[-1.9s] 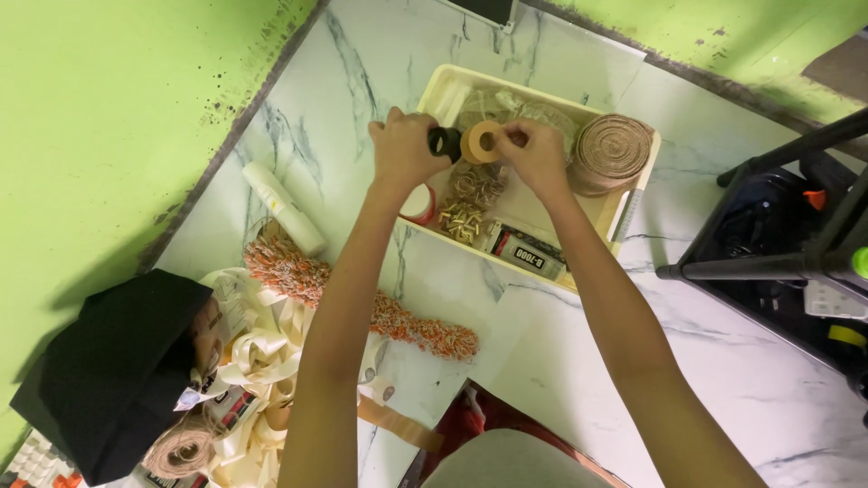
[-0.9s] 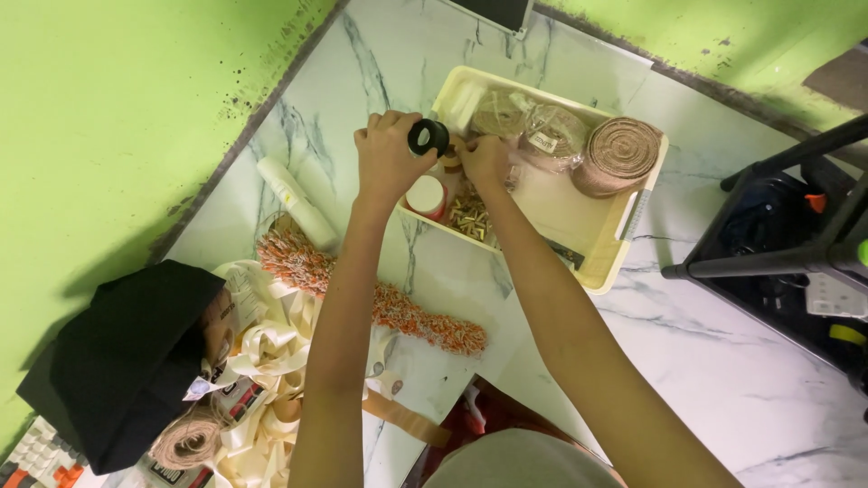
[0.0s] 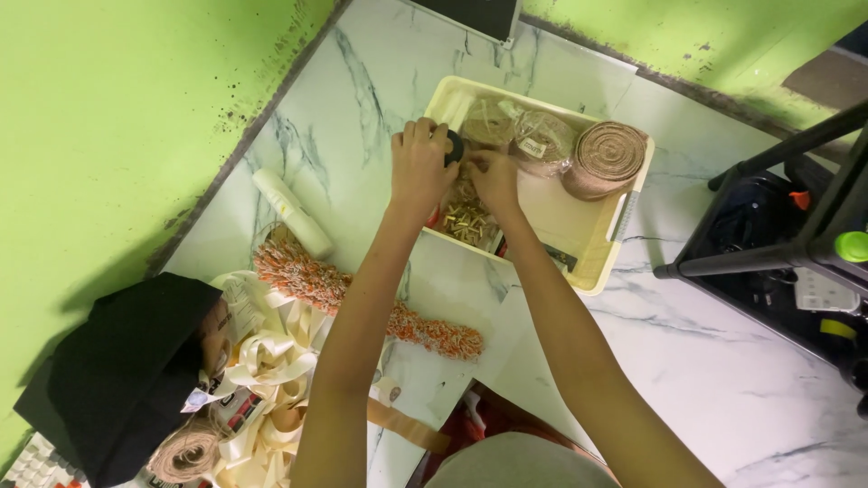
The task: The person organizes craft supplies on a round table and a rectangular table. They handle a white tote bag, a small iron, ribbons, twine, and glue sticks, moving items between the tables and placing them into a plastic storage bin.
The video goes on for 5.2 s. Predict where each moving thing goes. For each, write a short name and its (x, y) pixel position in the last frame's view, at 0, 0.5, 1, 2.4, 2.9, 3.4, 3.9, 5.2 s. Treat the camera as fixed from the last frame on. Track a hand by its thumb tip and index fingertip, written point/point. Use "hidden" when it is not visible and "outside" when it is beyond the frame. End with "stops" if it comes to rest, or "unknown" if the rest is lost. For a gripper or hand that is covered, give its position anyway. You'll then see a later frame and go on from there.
B-7000 glue tube: hidden hidden hidden hidden hidden (241, 396) (236, 406) (219, 432)
orange and white fluffy duster: (373, 308) (373, 308) (373, 308) (373, 308) (373, 308) (373, 308) (355, 274) (184, 427)
left hand: (455, 161)/(445, 129) (449, 170)/(441, 149) (445, 166)/(441, 137) (271, 403)/(257, 392) (225, 435)/(202, 424) (212, 402)/(225, 388) (221, 401)/(221, 387) (132, 478)/(167, 437)
right hand: (468, 164)/(472, 153) (468, 164)/(467, 151) (460, 170)/(464, 145) (303, 393)/(280, 381) (244, 400)/(224, 383) (256, 390)/(243, 367) (363, 275)/(340, 240) (245, 407)/(233, 394)

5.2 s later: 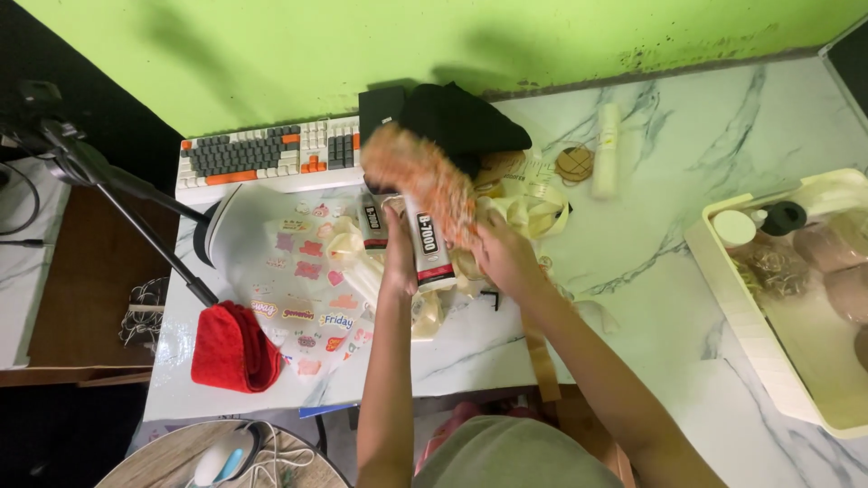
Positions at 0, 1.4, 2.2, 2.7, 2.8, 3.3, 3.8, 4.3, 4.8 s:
B-7000 glue tube: (429, 239) (569, 244) outside (806, 361) (810, 359) (819, 343) (803, 332) (846, 331) outside
orange and white fluffy duster: (468, 217) (591, 230) (587, 246) stops
left hand: (384, 210)/(397, 208) (566, 208)/(577, 219) outside (798, 363)/(818, 366) (802, 357)/(835, 358) (815, 306)/(846, 313) (792, 299)/(806, 301) (787, 287)/(803, 286) (760, 363)/(790, 363)
right hand: (474, 243)/(475, 229) (572, 271)/(573, 263) outside (822, 391)/(834, 382) (822, 388)/(826, 383) (807, 354)/(849, 335) (802, 352)/(832, 320) (826, 342)/(853, 331) outside

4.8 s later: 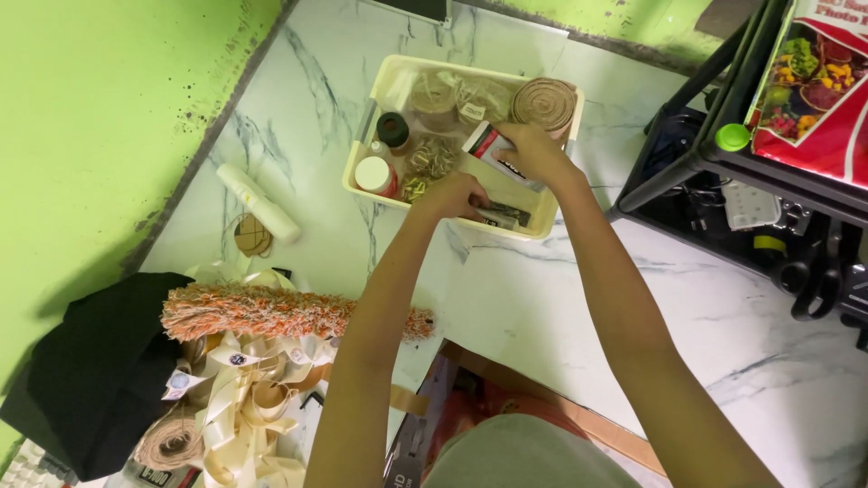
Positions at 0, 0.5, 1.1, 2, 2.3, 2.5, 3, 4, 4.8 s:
B-7000 glue tube: (498, 213) (453, 186) (469, 176) (505, 192) (504, 187) (500, 184) (489, 176) stops
B-7000 glue tube: (499, 152) (493, 206) (485, 206) (477, 192) stops
B-7000 glue tube: (157, 477) (157, 477) (157, 477) (157, 477) (157, 477) (157, 477) (157, 477) (167, 454) outside
orange and white fluffy duster: (294, 314) (294, 314) (294, 314) (294, 314) (294, 314) (294, 314) (294, 314) (304, 284) (204, 440)
left hand: (479, 221)/(488, 202) (432, 187)/(439, 173) (450, 177)/(455, 164) (496, 193)/(501, 182) (492, 189)/(499, 177) (460, 193)/(464, 180) (203, 380)/(197, 372) (173, 453)/(173, 466) outside
right hand: (493, 156)/(491, 126) (480, 194)/(457, 177) (483, 187)/(479, 177) (517, 201)/(514, 188) (512, 195)/(517, 182) (474, 194)/(473, 182) (237, 376)/(216, 360) (260, 301)/(244, 266) (188, 487)/(161, 478)

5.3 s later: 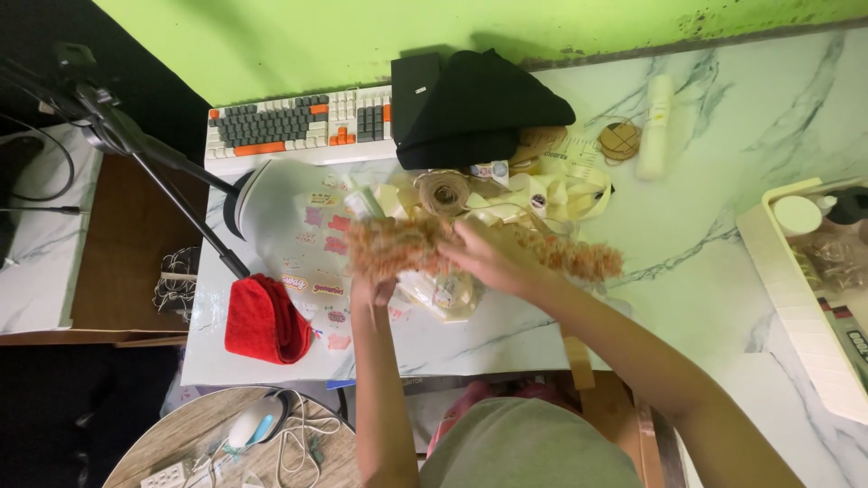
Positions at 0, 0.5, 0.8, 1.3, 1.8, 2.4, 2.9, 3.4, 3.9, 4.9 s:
B-7000 glue tube: (364, 206) (400, 217) (455, 259) (498, 153) (826, 317) outside (861, 362) outside (865, 364) outside
orange and white fluffy duster: (483, 251) (498, 268) (522, 227) (596, 243) (577, 248) stops
left hand: (380, 234)/(381, 216) (370, 227)/(414, 210) (437, 219)/(454, 209) (485, 168)/(467, 136) (794, 324)/outside (852, 375)/outside (834, 357)/(862, 350) outside (856, 350)/outside (843, 367)/outside
right hand: (446, 255)/(444, 241) (462, 281)/(451, 275) (501, 230)/(494, 211) (572, 225)/(573, 203) (854, 336)/(852, 318) outside (866, 404)/outside outside outside outside

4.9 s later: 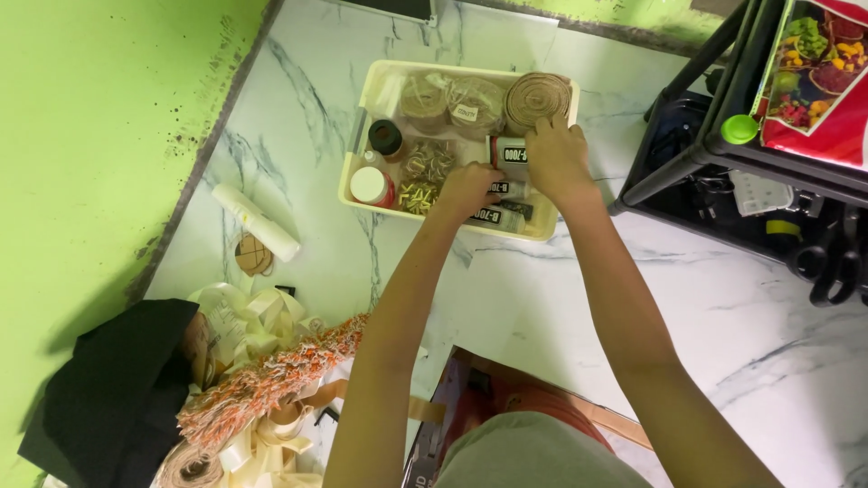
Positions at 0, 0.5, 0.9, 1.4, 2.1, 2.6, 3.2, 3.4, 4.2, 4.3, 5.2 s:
B-7000 glue tube: (498, 187) (444, 143) (458, 156) (494, 197) (497, 193) (472, 203) (439, 217) stops
B-7000 glue tube: (513, 153) (491, 180) (487, 177) stops
orange and white fluffy duster: (301, 373) (301, 373) (301, 373) (301, 373) (301, 373) (301, 373) (301, 332) (281, 341) (323, 308) stops
ball of jute twine: (190, 469) (190, 469) (190, 469) (190, 469) (190, 469) (190, 469) (190, 469) (190, 469) outside outside (185, 409)
left hand: (498, 197)/(501, 181) (434, 164)/(438, 126) (444, 167)/(448, 144) (481, 200)/(495, 185) (487, 208)/(500, 188) (447, 213)/(451, 195) (228, 422)/(217, 414) (185, 475)/(159, 485) (166, 486)/outside outside (174, 427)/(182, 394)
right hand: (540, 165)/(536, 148) (518, 191)/(517, 175) (514, 180)/(512, 179) (525, 182)/(509, 170) (517, 212)/(521, 185) (457, 213)/(461, 194) (285, 352)/(254, 338) (265, 363)/(231, 344) (194, 467)/(135, 456) outside (214, 388)/(204, 381)

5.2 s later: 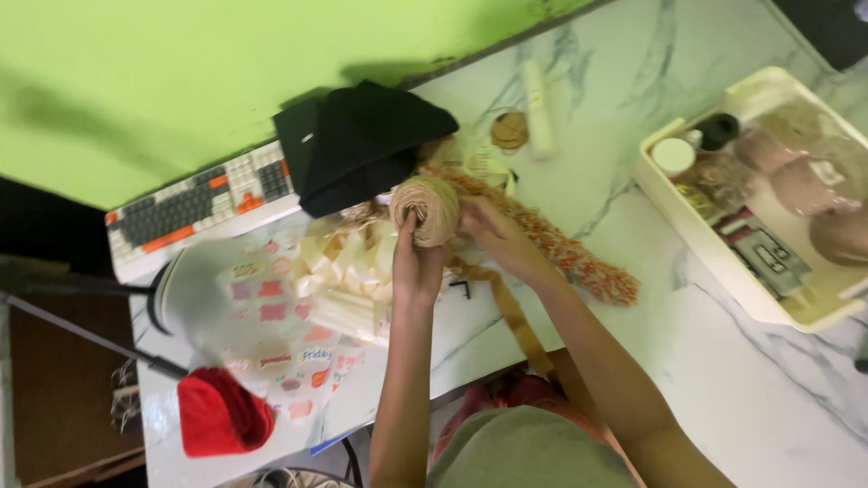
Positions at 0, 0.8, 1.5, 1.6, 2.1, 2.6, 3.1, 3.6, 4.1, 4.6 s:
ball of jute twine: (425, 210) (477, 201) (312, 271) (298, 275) (351, 292) (293, 275) (287, 278) (299, 277) (362, 294) (321, 284)
left hand: (409, 215)/(424, 198) (463, 206)/(441, 176) (273, 288)/(286, 243) (262, 294)/(267, 250) (378, 317)/(318, 256) (275, 277)/(264, 276) (244, 282)/(271, 256) (244, 284)/(293, 257) (379, 309)/(349, 264) (288, 285)/(309, 263)
right hand: (467, 216)/(454, 203) (486, 237)/(490, 179) (358, 293)/(354, 261) (354, 291)/(351, 275) (326, 246)/(326, 249) (354, 316)/(356, 322) (361, 327)/(365, 334) (368, 274)/(369, 274) (345, 265)/(353, 258) (363, 317)/(368, 313)

